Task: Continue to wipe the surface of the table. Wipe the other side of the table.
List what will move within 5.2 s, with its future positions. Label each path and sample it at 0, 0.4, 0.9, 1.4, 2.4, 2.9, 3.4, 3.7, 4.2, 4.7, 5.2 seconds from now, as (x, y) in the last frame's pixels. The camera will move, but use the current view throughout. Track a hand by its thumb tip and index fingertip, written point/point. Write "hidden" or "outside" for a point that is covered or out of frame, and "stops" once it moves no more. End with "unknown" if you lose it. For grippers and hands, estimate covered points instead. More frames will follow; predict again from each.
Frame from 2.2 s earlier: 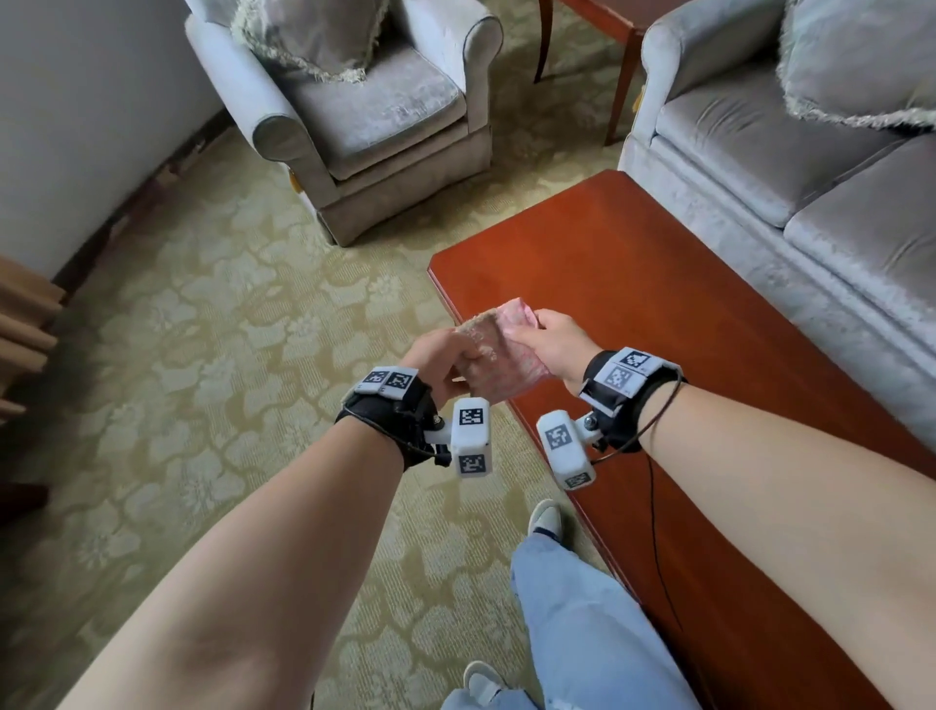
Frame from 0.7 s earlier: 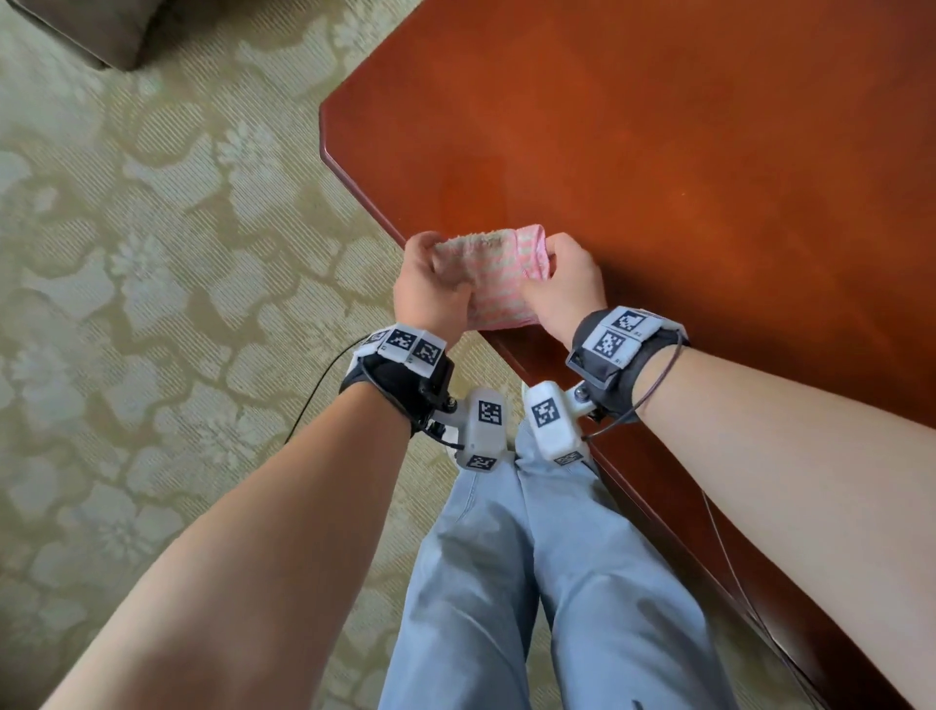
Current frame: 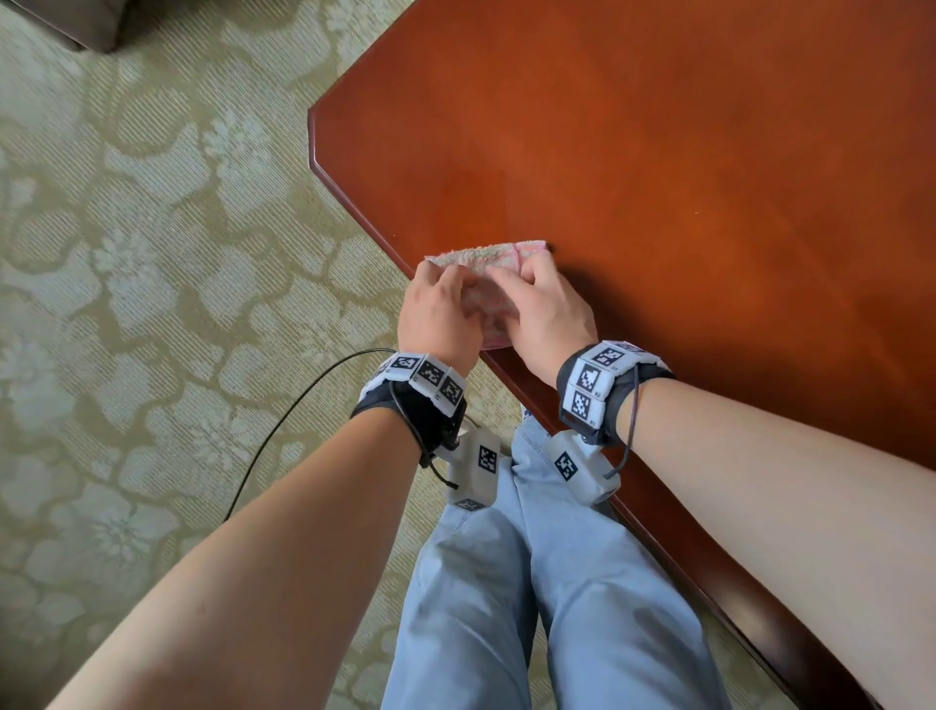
pink checked rag: (488, 285) (481, 225) (476, 191) (478, 220) (485, 235) (486, 221) (484, 319) (484, 346) (447, 203) hidden hidden
left hand: (463, 312)/(468, 285) (460, 253)/(461, 227) (453, 205)/(455, 164) (459, 240)/(462, 191) (463, 247)/(466, 211) (465, 240)/(466, 208) (461, 328)/(466, 310) (463, 345)/(469, 338) (438, 192)/(424, 186) unknown
right hand: (514, 315)/(493, 271) (508, 258)/(486, 208) (502, 214)/(479, 156) (486, 268)/(481, 189) (511, 252)/(491, 203) (506, 223)/(488, 195) (504, 313)/(488, 311) (495, 344)/(489, 349) (485, 181)/(463, 218) unknown

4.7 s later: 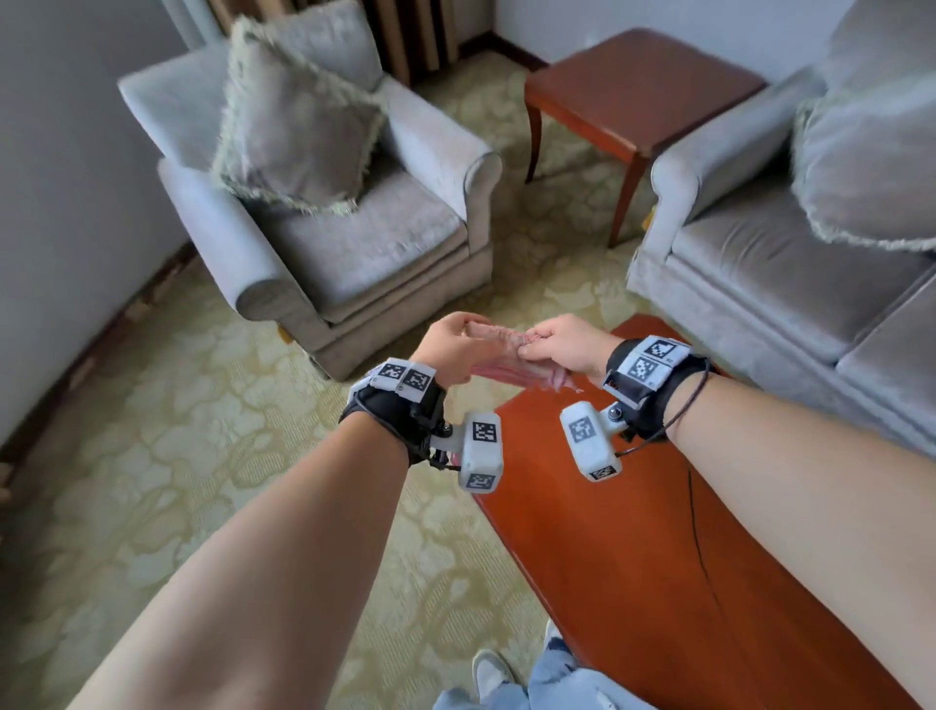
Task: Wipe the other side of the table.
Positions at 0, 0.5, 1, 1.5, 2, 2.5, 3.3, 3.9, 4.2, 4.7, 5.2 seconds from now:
pink checked rag: (512, 357) (438, 245) (351, 187) (439, 129) (528, 120) (591, 208) (622, 330) (598, 339) (593, 347) (599, 352) (601, 357)
left hand: (502, 343)/(493, 328) (416, 236)/(413, 211) (335, 173)/(337, 171) (436, 118)/(437, 125) (538, 84)/(543, 100) (608, 184)/(621, 192) (629, 315)/(636, 322) (594, 330)/(601, 332) (592, 330)/(596, 336) (609, 343)/(616, 345) (588, 344)/(602, 350)
right hand: (520, 355)/(520, 357) (432, 224)/(433, 232) (359, 177)/(361, 188) (413, 129)/(439, 133) (531, 105)/(534, 118) (603, 194)/(601, 214) (623, 334)/(629, 339) (590, 350)/(598, 348) (589, 358)/(588, 362) (585, 354)/(608, 363) (583, 351)/(616, 364)

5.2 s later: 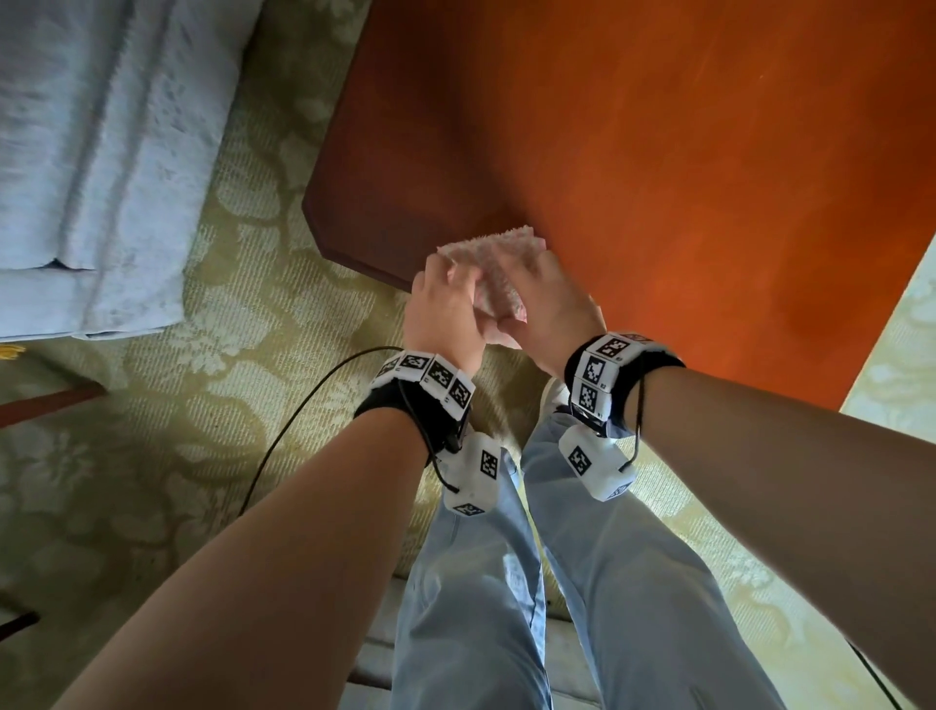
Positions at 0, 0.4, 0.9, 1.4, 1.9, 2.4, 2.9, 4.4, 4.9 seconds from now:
pink checked rag: (494, 281) (500, 253) (499, 233) (505, 276) (529, 371) (528, 323) (520, 322) (514, 287) (512, 357)
left hand: (472, 322)/(469, 287) (489, 285)/(476, 253) (494, 271)/(483, 212) (494, 319)/(486, 269) (525, 367)/(514, 367) (499, 325)/(487, 292) (494, 347)/(501, 320) (481, 302)/(489, 289) (491, 359)/(490, 348)
right hand: (501, 324)/(500, 242) (516, 283)/(508, 218) (509, 281)/(510, 197) (511, 309)/(503, 266) (544, 371)/(530, 368) (547, 348)/(534, 313) (545, 346)/(524, 302) (525, 289)/(508, 258) (527, 358)/(508, 331)

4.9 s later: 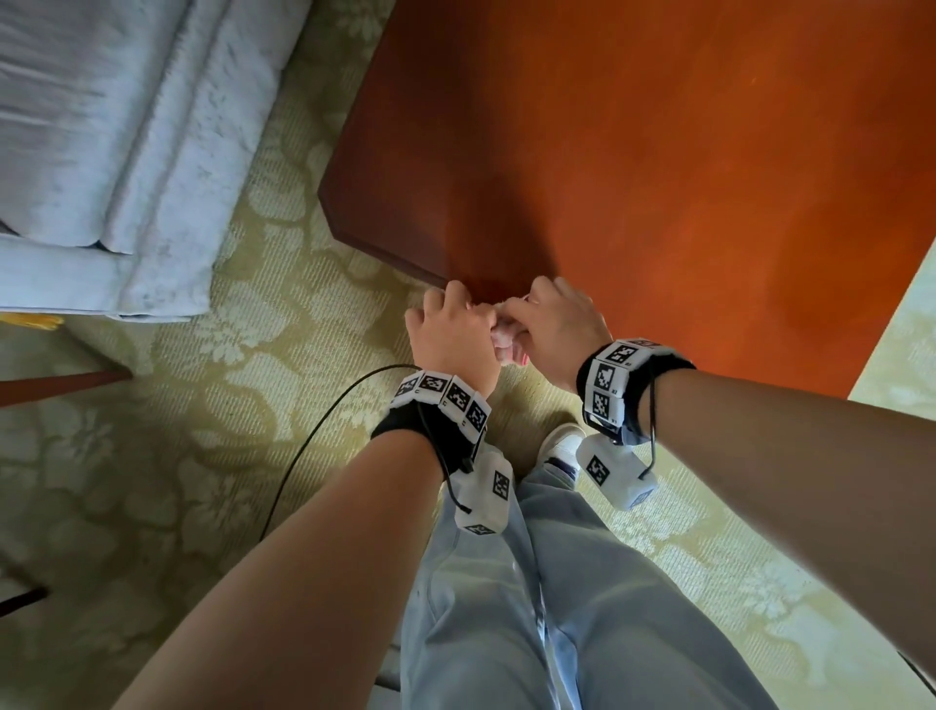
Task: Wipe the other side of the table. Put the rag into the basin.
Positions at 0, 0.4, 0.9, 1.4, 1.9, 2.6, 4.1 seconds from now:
pink checked rag: (506, 337) (556, 266) hidden hidden hidden hidden hidden
left hand: (485, 336)/(486, 327) (531, 269)/(528, 256) unknown
right hand: (520, 337)/(503, 311) (569, 259)/(548, 253) unknown

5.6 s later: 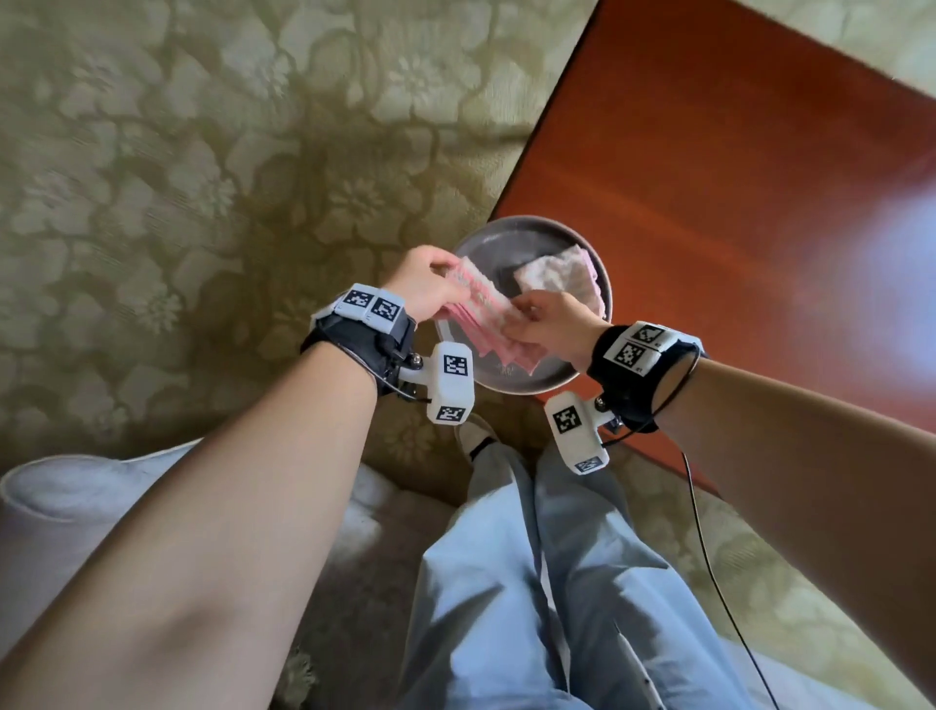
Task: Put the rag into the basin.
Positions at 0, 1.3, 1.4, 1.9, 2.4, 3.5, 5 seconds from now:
pink checked rag: (487, 315) (461, 301) stops
whitish rag with pink trim: (562, 277) (561, 286) (559, 284) (561, 280) (562, 261) (573, 282) (580, 296)
left hand: (468, 298)/(461, 268) (486, 292)/(492, 279) (504, 289)/(511, 281) (531, 300)/(538, 303) (561, 270)/(568, 274) (572, 279)/(564, 278) (579, 266)/(567, 274)
right hand: (500, 329)/(503, 316) (538, 318)/(542, 308) (548, 315)/(558, 306) (567, 310)/(566, 316) (571, 278)/(581, 271) (597, 283)/(604, 274) (596, 317)/(603, 315)

